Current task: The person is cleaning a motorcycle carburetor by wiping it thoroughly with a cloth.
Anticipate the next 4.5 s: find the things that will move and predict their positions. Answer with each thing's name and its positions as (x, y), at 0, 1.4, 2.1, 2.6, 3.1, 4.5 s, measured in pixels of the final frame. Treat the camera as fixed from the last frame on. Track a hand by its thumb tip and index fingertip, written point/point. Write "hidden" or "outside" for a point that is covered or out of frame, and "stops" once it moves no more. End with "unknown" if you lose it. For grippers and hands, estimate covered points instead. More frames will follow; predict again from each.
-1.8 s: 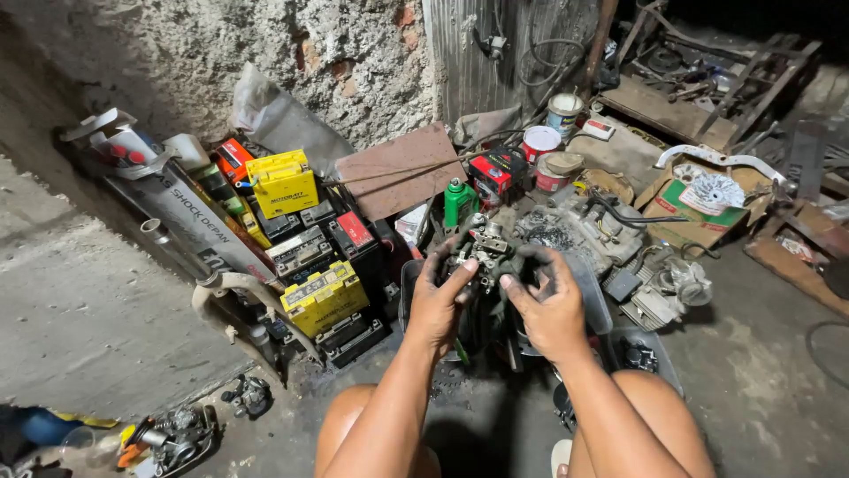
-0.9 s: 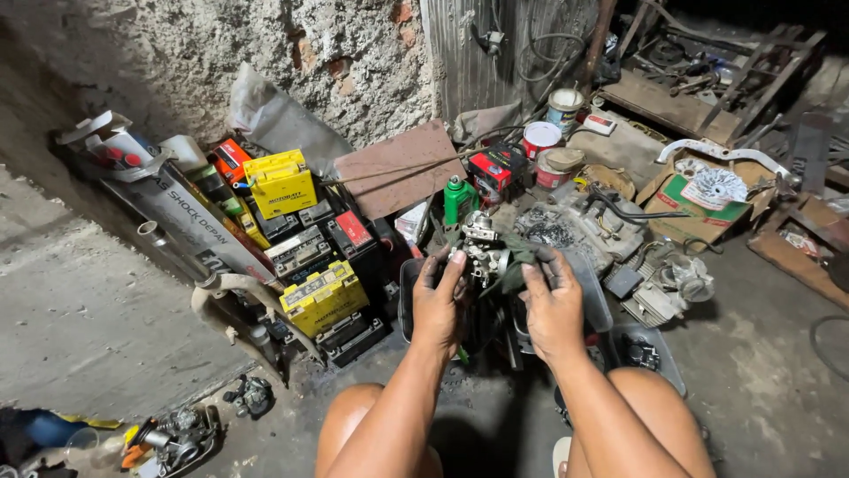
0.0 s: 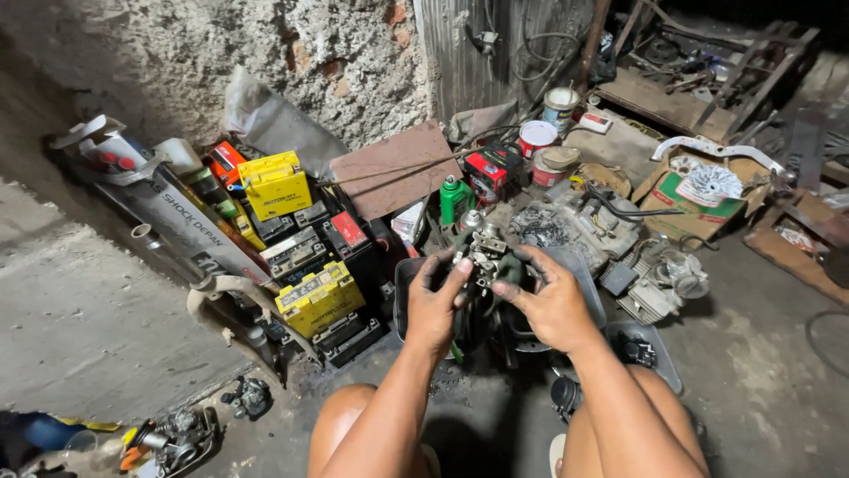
silver metal carburetor: (480, 252) (475, 256) (468, 266) (474, 275) stops
dark green cloth: (505, 284) (510, 280) (524, 280) (513, 277) stops
left hand: (469, 264)/(459, 255) (486, 260)/(476, 272) (481, 276)/(453, 276) (499, 289)/(460, 269) (501, 292)/(459, 263) (488, 300)/(464, 248)
right hand: (488, 286)/(505, 250) (516, 260)/(528, 249) (536, 254)/(548, 253) (523, 249)/(524, 248) (510, 258)/(521, 250) (523, 255)/(520, 253)

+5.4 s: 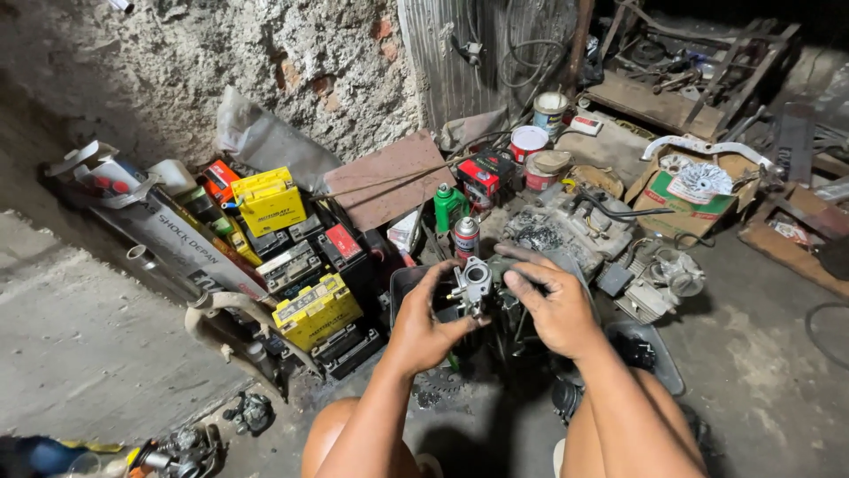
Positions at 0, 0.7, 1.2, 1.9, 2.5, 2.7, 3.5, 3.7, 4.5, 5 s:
silver metal carburetor: (474, 285) (475, 276) (480, 288) (488, 298) (490, 302) (487, 306) (493, 307) (496, 309) (496, 311) (496, 316)
dark green cloth: (511, 295) (529, 293) (515, 300) (519, 304) (518, 264) (512, 281) (517, 270) (528, 271) (506, 267) (520, 270)
left hand: (479, 320)/(463, 256) (467, 308)/(449, 249) (464, 312)/(465, 258) (464, 317)/(475, 267) (463, 318)/(474, 269) (460, 322)/(474, 274) (461, 327)/(478, 278) (461, 315)/(480, 285) (460, 320)/(483, 281) (463, 332)/(485, 283)
right hand: (500, 273)/(498, 269) (564, 248)/(559, 248) (504, 271)/(507, 251) (509, 277)/(507, 269) (533, 258)/(530, 249) (507, 277)/(506, 265) (516, 262)/(512, 258) (537, 260)/(534, 254) (521, 264)/(513, 256) (539, 258)/(534, 250)

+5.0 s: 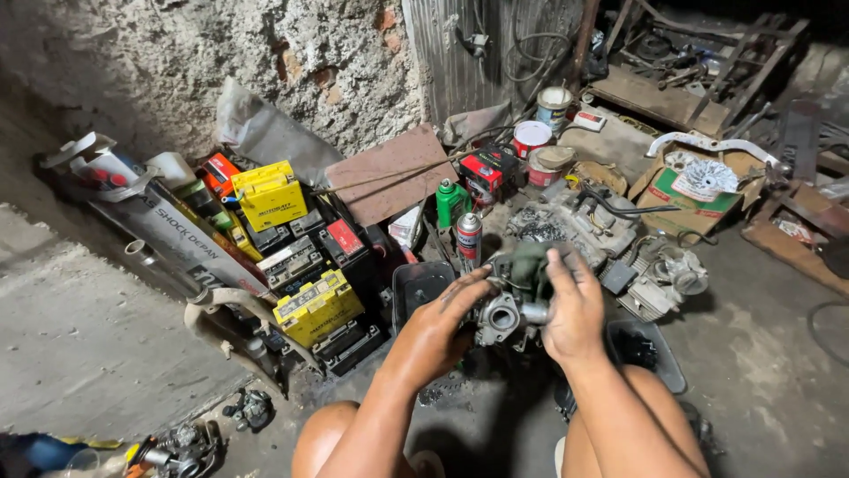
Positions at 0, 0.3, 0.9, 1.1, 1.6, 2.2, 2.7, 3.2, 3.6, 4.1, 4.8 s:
silver metal carburetor: (503, 315) (489, 296) (486, 292) (487, 294) (489, 296) (468, 279) (456, 272) (451, 269) (449, 262) (458, 269) (444, 265)
dark green cloth: (527, 268) (549, 273) (516, 274) (512, 274) (522, 272) (525, 290) (506, 294) (490, 293) (483, 304) (496, 284) (501, 289)
left hand: (469, 331)/(492, 281) (465, 320)/(468, 265) (468, 319)/(466, 262) (465, 321)/(466, 261) (464, 327)/(457, 261) (465, 296)/(448, 266) (442, 267)/(453, 279) (445, 274)/(447, 276) (444, 272)/(441, 285) (455, 277)/(440, 289) (456, 280)/(417, 268)
right hand: (547, 255)/(542, 248) (579, 251)/(575, 246) (532, 266)/(521, 258) (527, 263)/(514, 259) (526, 267)/(525, 261) (568, 254)/(566, 251) (515, 280)/(535, 244) (503, 290)/(493, 276) (507, 288)/(500, 270) (495, 296)/(505, 277) (512, 278)/(523, 265)

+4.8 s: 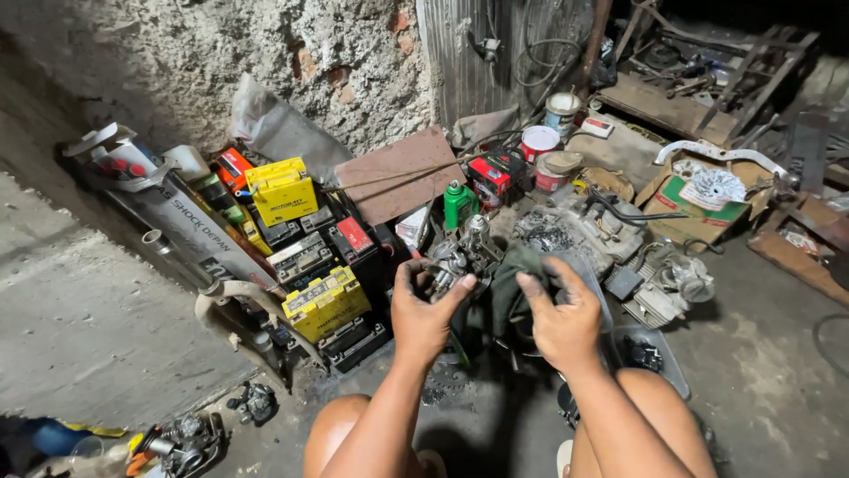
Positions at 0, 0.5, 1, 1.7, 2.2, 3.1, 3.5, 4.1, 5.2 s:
silver metal carburetor: (456, 263) (449, 275) (458, 275) (474, 273) (464, 269) (478, 271) (481, 270) (479, 268) (498, 277)
dark green cloth: (512, 288) (491, 270) (496, 277) (533, 279) (508, 288) (528, 289) (518, 280) (537, 294) (521, 328)
left hand: (469, 278)/(429, 266) (470, 273)/(436, 279) (477, 301)/(437, 267) (489, 302)/(448, 258) (479, 298)/(435, 257) (493, 304)/(453, 263) (494, 303)/(454, 265) (492, 304)/(451, 267) (499, 317)/(479, 269)
right hand: (524, 278)/(535, 265) (496, 290)/(492, 275) (495, 302)/(503, 274) (544, 279)/(546, 263) (520, 289)/(516, 272) (541, 277)/(550, 255) (519, 287)/(515, 262) (555, 274)/(560, 262) (516, 277)/(519, 265)

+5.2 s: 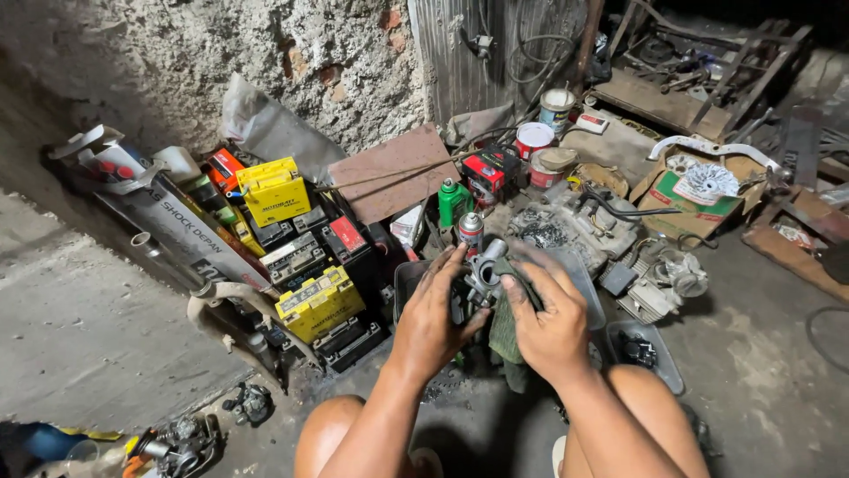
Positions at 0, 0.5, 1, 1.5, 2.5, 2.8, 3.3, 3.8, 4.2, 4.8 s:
silver metal carburetor: (486, 272) (492, 280) (490, 287) (490, 294) (493, 287) (499, 287) (497, 294) (498, 283) stops
dark green cloth: (508, 323) (520, 319) (519, 335) (517, 336) (527, 338) (526, 338) (525, 328) stops
left hand: (487, 312)/(466, 264) (489, 317)/(476, 276) (488, 323)/(478, 276) (493, 330)/(485, 269) (492, 322)/(481, 262) (498, 325)/(487, 261) (500, 330)/(490, 271) (496, 324)/(479, 269) (497, 324)/(485, 276) (497, 322)/(485, 274)
right hand: (503, 272)/(506, 259) (509, 276)/(509, 265) (497, 291)/(494, 283) (499, 285)/(500, 276) (511, 293)/(516, 278) (507, 302)/(506, 286) (511, 285)/(516, 275) (515, 276)/(512, 266) stops

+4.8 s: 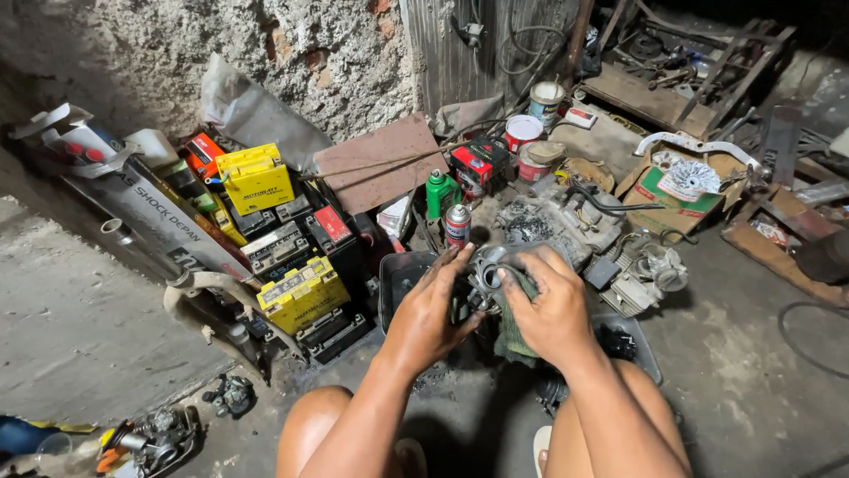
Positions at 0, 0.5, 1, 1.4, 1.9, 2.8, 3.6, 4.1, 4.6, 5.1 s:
silver metal carburetor: (486, 278) (488, 281) (489, 282) (492, 286) (497, 285) (492, 286) (468, 260) (475, 257) (472, 261) (466, 254)
dark green cloth: (512, 321) (513, 324) (516, 325) (521, 338) (521, 355) (514, 352) (507, 329) (510, 327) (505, 330) (512, 326)
left hand: (482, 315)/(471, 266) (484, 318)/(478, 269) (484, 318)/(478, 271) (482, 323)/(476, 272) (477, 331)/(478, 276) (483, 330)/(479, 262) (482, 293)/(445, 262) (486, 291)/(455, 263) (453, 259)/(442, 240) (449, 261)/(434, 239)
right hand: (504, 267)/(503, 262) (500, 274)/(501, 262) (501, 274)/(505, 263) (503, 283)/(507, 269) (508, 311)/(516, 290) (501, 309)/(500, 292) (476, 292)/(492, 258) (484, 286)/(500, 260) (486, 288)/(498, 259) (529, 258)/(512, 239)

